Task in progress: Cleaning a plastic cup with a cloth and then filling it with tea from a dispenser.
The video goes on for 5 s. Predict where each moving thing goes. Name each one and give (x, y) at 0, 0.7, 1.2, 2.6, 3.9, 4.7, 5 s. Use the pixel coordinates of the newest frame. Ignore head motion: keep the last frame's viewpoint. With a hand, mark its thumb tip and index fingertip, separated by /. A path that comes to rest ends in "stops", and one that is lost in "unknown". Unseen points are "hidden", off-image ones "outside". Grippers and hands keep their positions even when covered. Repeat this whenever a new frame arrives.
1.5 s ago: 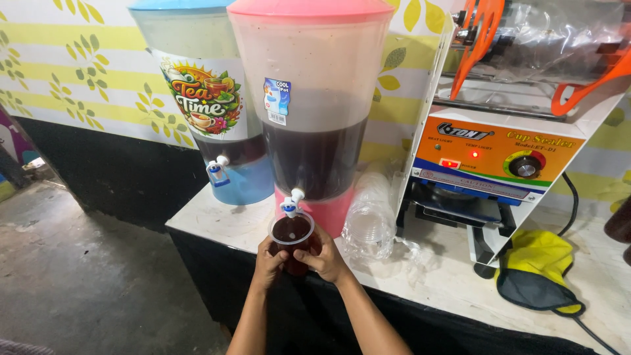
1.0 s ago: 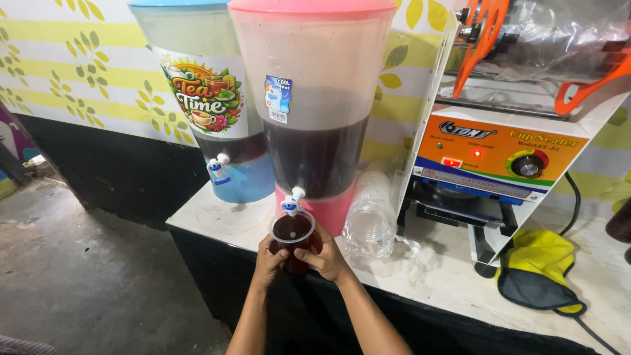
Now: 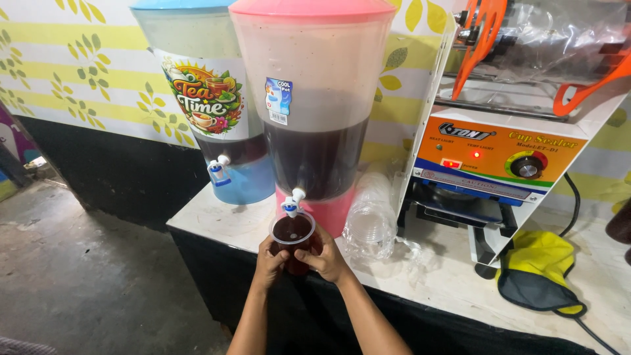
clear plastic cup of tea: (295, 242) (294, 241) (294, 241) (290, 246) (311, 255) (385, 286) (422, 291)
left hand: (291, 250)/(287, 224) (290, 249)/(288, 226) (290, 251)/(288, 226) (286, 255)/(283, 231) (310, 275)/(306, 241) (381, 306)/(382, 258) (419, 310)/(419, 264)
right hand: (288, 252)/(289, 219) (287, 254)/(289, 219) (286, 255)/(287, 221) (282, 265)/(283, 237) (308, 277)/(308, 245) (389, 310)/(387, 259) (423, 312)/(425, 267)

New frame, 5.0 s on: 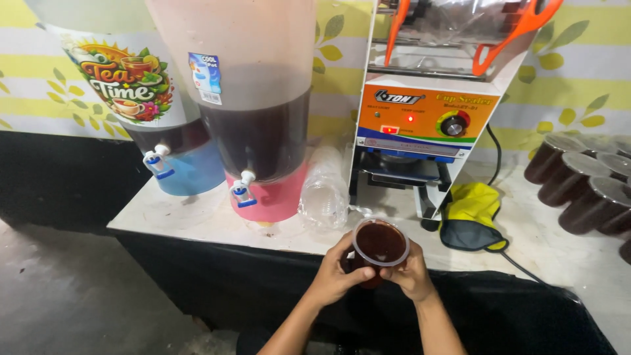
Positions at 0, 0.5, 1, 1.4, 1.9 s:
clear plastic cup of tea: (377, 251) (412, 243) (434, 239) (445, 235) (450, 232)
left hand: (374, 269)/(372, 226) (407, 255)/(399, 221) (425, 269)/(417, 226) (437, 275)/(428, 225) (445, 266)/(434, 224)
right hand: (379, 270)/(378, 229) (408, 258)/(416, 223) (429, 253)/(440, 225) (440, 250)/(451, 222) (435, 257)/(458, 225)

